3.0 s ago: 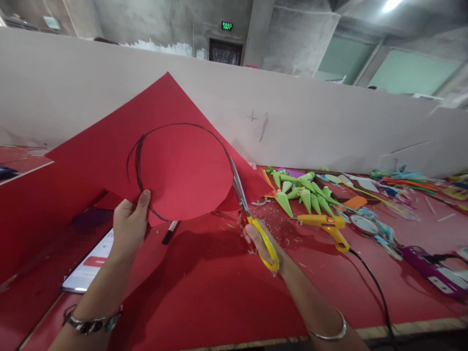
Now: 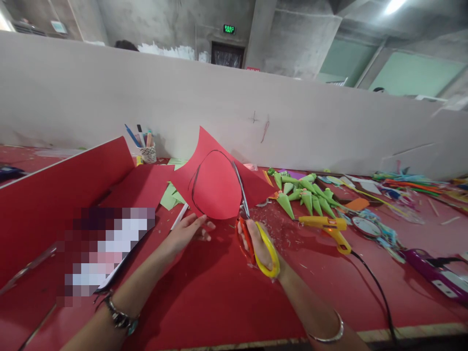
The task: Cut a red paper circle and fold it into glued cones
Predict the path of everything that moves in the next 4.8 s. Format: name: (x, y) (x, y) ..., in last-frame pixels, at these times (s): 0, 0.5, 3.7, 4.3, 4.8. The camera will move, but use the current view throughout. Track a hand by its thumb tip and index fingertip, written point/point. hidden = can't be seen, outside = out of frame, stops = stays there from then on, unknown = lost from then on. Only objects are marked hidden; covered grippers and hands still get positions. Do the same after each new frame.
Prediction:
red paper with drawn circle: (217, 185) (203, 185) (200, 177) (198, 177) (226, 202)
left hand: (210, 216)/(211, 221) (185, 204)/(201, 200) (184, 207)/(179, 219) (172, 204)/(164, 216) (147, 212)/(154, 210)
right hand: (249, 221)/(240, 235) (248, 221)/(237, 238) (258, 216)/(240, 230) (255, 216)/(242, 233) (254, 218)/(246, 247)

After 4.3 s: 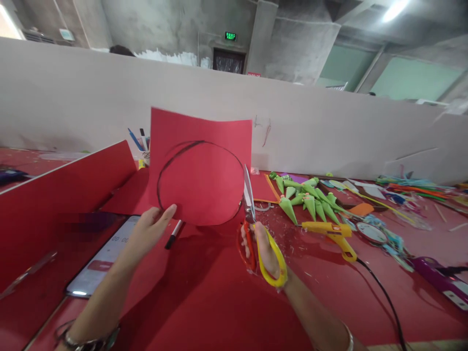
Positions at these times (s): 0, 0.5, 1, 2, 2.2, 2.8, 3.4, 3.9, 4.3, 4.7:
red paper with drawn circle: (200, 181) (229, 207) (228, 196) (202, 171) (204, 175) (210, 178) (206, 177) (198, 176) stops
left hand: (174, 208)/(165, 221) (148, 217)/(155, 214) (236, 234)/(240, 239) (185, 197)/(188, 201) (186, 199)/(187, 216) (196, 204)/(194, 226) (189, 201)/(187, 220) unknown
right hand: (258, 221)/(244, 238) (257, 224)/(249, 253) (255, 223)/(245, 244) (253, 226)/(240, 233) (252, 229)/(239, 228) (260, 221)/(243, 231) (261, 221)/(245, 236) (253, 225)/(241, 236) (251, 231)/(240, 233) (255, 226)/(241, 233)

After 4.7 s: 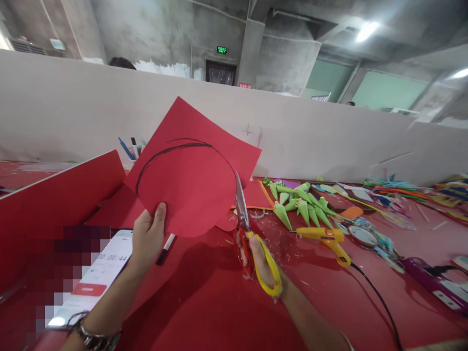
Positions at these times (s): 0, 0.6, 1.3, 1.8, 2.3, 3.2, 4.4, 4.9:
left hand: (164, 205)/(161, 222) (164, 205)/(162, 221) (167, 206)/(165, 220) (168, 206)/(166, 221) (162, 205)/(167, 213) (161, 203)/(165, 202) (167, 205)/(165, 214) (169, 205)/(168, 209)

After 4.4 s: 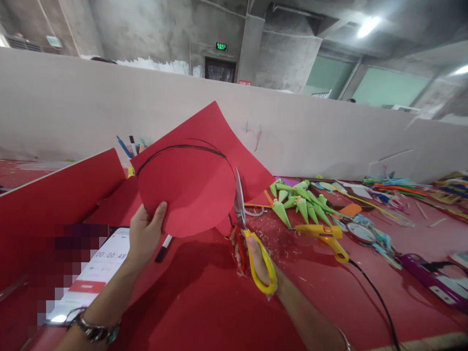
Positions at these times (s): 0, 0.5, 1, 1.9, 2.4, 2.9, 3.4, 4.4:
red paper with drawn circle: (188, 188) (190, 189) (178, 187) (184, 189) (187, 191) (190, 193) (189, 193) hidden
left hand: (165, 203)/(163, 212) (167, 203)/(167, 207) (152, 199)/(155, 195) (157, 200)/(161, 197) (158, 199)/(162, 198) (161, 200)/(165, 197) (159, 199)/(162, 193) unknown
right hand: (247, 235)/(232, 241) (250, 230)/(238, 244) (242, 237)/(234, 246) (247, 235)/(238, 246) (243, 237)/(233, 240) (249, 230)/(239, 245) (246, 230)/(241, 247) (240, 246)/(230, 250)

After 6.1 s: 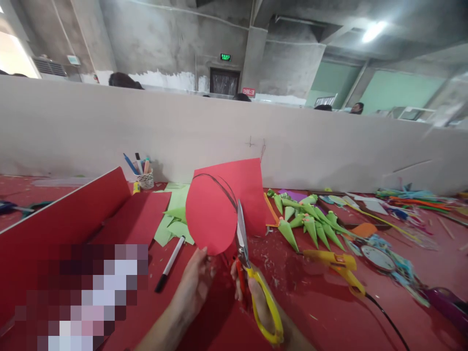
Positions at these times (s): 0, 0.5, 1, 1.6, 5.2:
red paper with drawn circle: (212, 213) (196, 222) (176, 221) (180, 214) (186, 220)
left hand: (211, 247)/(209, 251) (199, 241)/(194, 259) (186, 253)/(181, 281) (184, 242)/(179, 269) (183, 248)/(171, 277)

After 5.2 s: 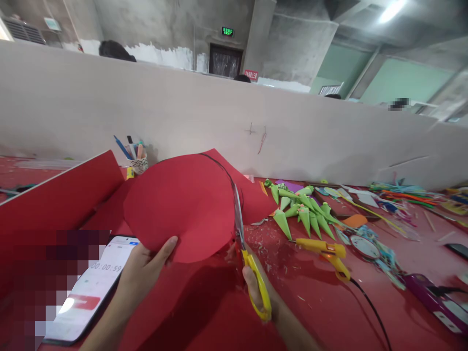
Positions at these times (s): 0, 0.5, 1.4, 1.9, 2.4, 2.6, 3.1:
red paper with drawn circle: (181, 208) (182, 209) (175, 215) (177, 213) (176, 210) (180, 218) (182, 215)
left hand: (178, 236)/(165, 263) (178, 237)/(163, 262) (163, 241)/(143, 261) (163, 241)/(152, 254) (152, 233)/(148, 247) (153, 239)/(147, 251) (153, 232)/(131, 256)
right hand: (241, 265)/(234, 256) (247, 259)/(237, 266) (242, 264)/(235, 261) (243, 255)/(244, 275) unknown

